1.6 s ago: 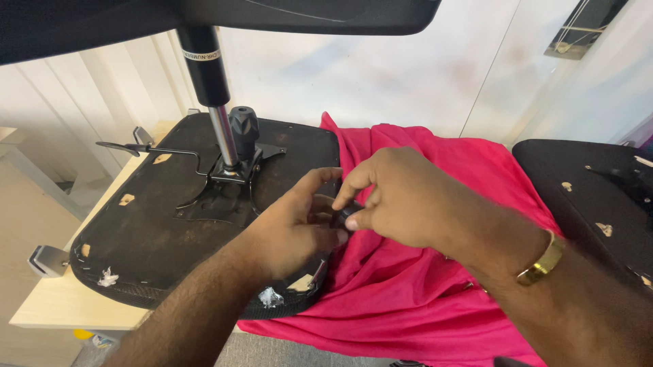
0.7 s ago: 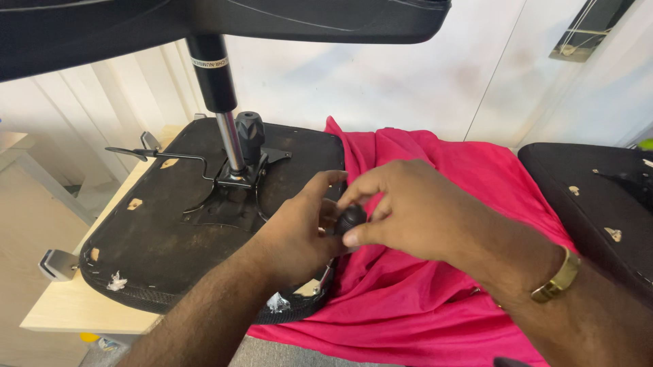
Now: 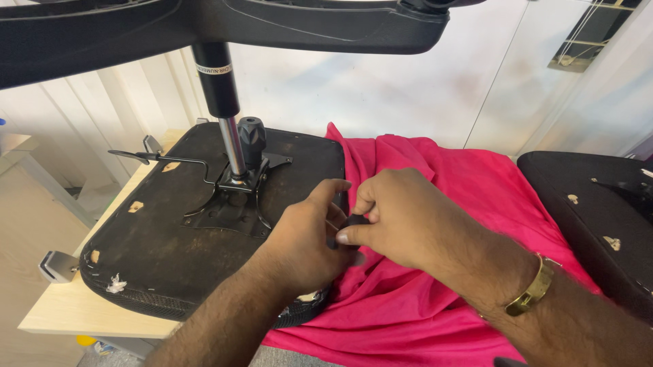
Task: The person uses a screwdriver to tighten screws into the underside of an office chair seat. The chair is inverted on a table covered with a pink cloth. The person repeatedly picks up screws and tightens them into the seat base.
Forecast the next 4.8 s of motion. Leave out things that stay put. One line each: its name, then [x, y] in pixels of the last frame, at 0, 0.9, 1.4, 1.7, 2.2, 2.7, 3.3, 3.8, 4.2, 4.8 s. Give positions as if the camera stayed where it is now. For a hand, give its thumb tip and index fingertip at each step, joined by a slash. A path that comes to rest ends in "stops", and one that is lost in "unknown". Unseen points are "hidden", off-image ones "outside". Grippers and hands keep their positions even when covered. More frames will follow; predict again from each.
black-handled screwdriver: [353, 224] [352, 225] [346, 221] [344, 224] [343, 221] [347, 232] [343, 225] [331, 237] [319, 234] [315, 232]
left hand: [362, 258]/[348, 185] [363, 255]/[349, 200] [360, 253]/[344, 198] [358, 255]/[341, 195] [351, 255]/[339, 198] [357, 267]/[339, 202] [344, 261]/[340, 209] [340, 273]/[333, 208] [340, 263]/[331, 209] [340, 265]/[333, 214]
right hand: [343, 241]/[365, 226] [342, 239]/[349, 219] [334, 233]/[339, 214] [341, 241]/[343, 222] [334, 239]/[336, 213] [341, 254]/[326, 228] [322, 240]/[335, 221] [329, 260]/[343, 236] [309, 248]/[332, 230] [308, 237]/[335, 225]

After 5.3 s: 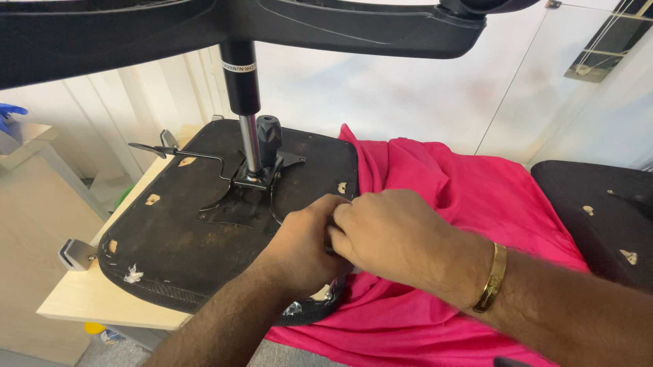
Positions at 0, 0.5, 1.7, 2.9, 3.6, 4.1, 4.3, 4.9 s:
black-handled screwdriver: [330, 236] [328, 237] [336, 246] [396, 211] [456, 289] [458, 278] stops
left hand: [355, 265]/[352, 215] [356, 267]/[354, 215] [346, 275]/[347, 220] [304, 349]/[325, 286] [323, 307]/[325, 276] [321, 307]/[323, 288] [320, 305]/[319, 290] [325, 315]/[318, 291]
right hand: [340, 237]/[348, 236] [338, 228]/[357, 233] [331, 262]/[354, 246] [377, 215]/[392, 202] [456, 296]/[445, 272] [458, 282]/[452, 266] [460, 283]/[456, 271] [461, 283]/[458, 274]

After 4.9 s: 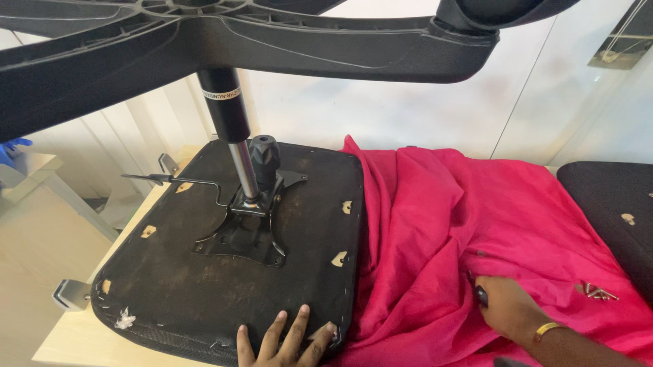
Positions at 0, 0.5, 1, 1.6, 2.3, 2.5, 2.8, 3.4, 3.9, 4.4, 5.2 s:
black-handled screwdriver: [481, 297] [479, 302] [473, 305] [479, 351] [431, 281] [404, 271] [401, 289] [389, 299] [398, 307] [369, 328] [380, 220]
small metal screw: hidden hidden [465, 276] [445, 280] [418, 287] [396, 280] [365, 271] [347, 272] [343, 273] [337, 259] [336, 262]
left hand: [334, 347]/[326, 320] [328, 339]/[321, 324] [305, 354]/[307, 322] [269, 332]/[283, 303] [270, 345]/[270, 324] [273, 340]/[269, 324] [320, 329]/[317, 296] [346, 281]/[340, 268] [343, 277]/[341, 275] [334, 259]/[334, 258] [336, 263]/[336, 261]
right hand: [483, 301]/[479, 291] [481, 305]/[480, 299] [470, 307]/[463, 291] [476, 358]/[474, 344] [417, 294]/[424, 283] [385, 285]/[390, 274] [366, 277]/[368, 262] [352, 273]/[357, 265] [356, 278]/[361, 268] [370, 339]/[369, 331] [393, 211]/[393, 199]

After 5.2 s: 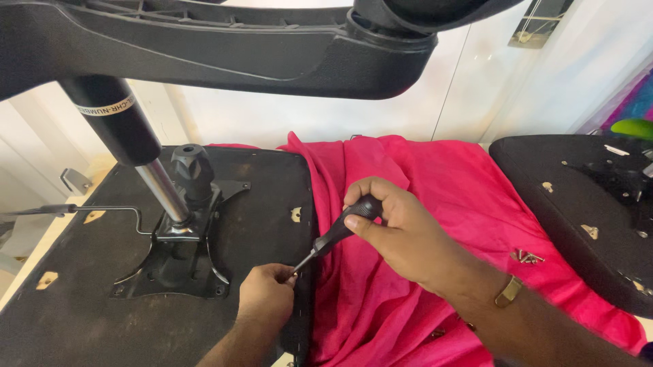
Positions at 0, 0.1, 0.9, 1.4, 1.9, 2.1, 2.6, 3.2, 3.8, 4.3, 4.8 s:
black-handled screwdriver: [335, 233] [336, 231] [327, 230] [298, 232] [295, 232] [292, 231] [297, 227] [301, 226] [296, 227] [300, 230] [304, 230]
right hand: [347, 222]/[347, 209] [348, 217]/[348, 207] [335, 220]/[337, 214] [301, 225]/[276, 219] [293, 216]/[274, 202] [296, 207]/[268, 197] [300, 189]/[282, 186] [308, 185]/[293, 187] [299, 196]/[289, 192] [306, 196]/[291, 190] [310, 204]/[298, 190]

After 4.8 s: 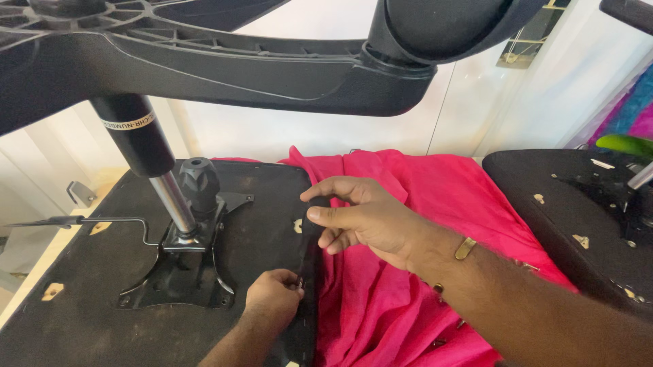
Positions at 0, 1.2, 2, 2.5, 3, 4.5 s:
left hand: [302, 290]/[298, 284] [303, 289]/[299, 287] [296, 289]/[301, 287] [300, 292]/[299, 284] [299, 290]/[298, 282] [311, 251]/[294, 215]
right hand: [315, 211]/[303, 199] [321, 205]/[304, 194] [332, 208]/[317, 198] [333, 209]/[318, 204] [318, 218]/[316, 212] [308, 224]/[292, 207]

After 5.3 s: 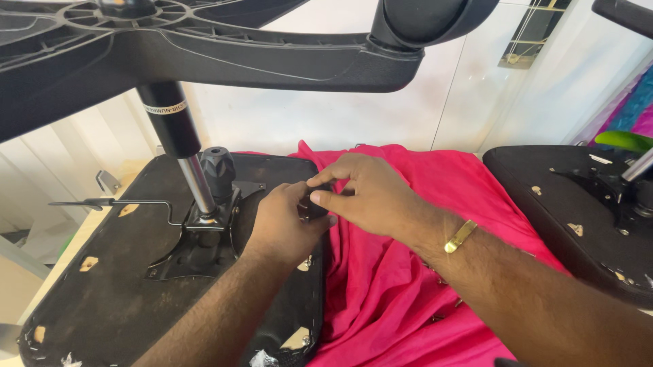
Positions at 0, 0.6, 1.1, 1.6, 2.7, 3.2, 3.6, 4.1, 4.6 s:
left hand: [330, 222]/[320, 198] [336, 215]/[314, 179] [334, 215]/[300, 164] [331, 220]/[306, 176] [334, 221]/[313, 173] [331, 219]/[308, 173] [328, 222]/[315, 179] stops
right hand: [317, 198]/[315, 183] [325, 191]/[316, 178] [318, 188]/[312, 182] [320, 198]/[312, 187] [321, 208]/[321, 188] [326, 207]/[321, 192] [328, 206]/[315, 192] [321, 217]/[310, 194] [318, 217]/[315, 190]

